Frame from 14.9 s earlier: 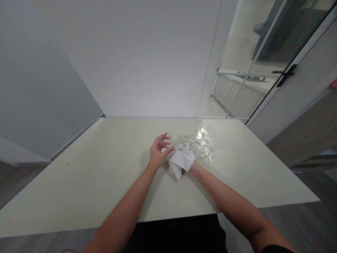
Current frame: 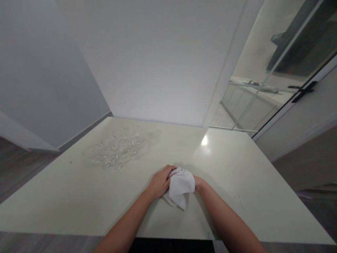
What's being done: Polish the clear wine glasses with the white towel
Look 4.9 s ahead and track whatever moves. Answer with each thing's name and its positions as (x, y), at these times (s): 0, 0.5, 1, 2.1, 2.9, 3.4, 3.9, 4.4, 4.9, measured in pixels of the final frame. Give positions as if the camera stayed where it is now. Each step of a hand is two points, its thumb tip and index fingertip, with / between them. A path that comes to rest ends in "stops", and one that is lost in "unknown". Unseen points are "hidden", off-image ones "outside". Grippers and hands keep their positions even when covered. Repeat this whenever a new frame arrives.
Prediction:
white towel: (180, 186) (176, 182) (175, 180) stops
left hand: (176, 176)/(178, 170) (172, 167)/(170, 167) (171, 167)/(168, 167) (172, 168)/(170, 167) (171, 169)/(169, 168) stops
right hand: (176, 183)/(174, 182) (171, 180)/(168, 181) (172, 180)/(170, 178) stops

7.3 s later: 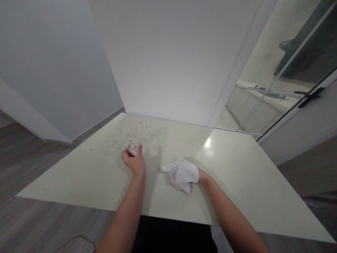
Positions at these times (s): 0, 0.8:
clear wine glass: (133, 148) (164, 142)
left hand: (141, 146)/(130, 145) (165, 151)/(159, 140)

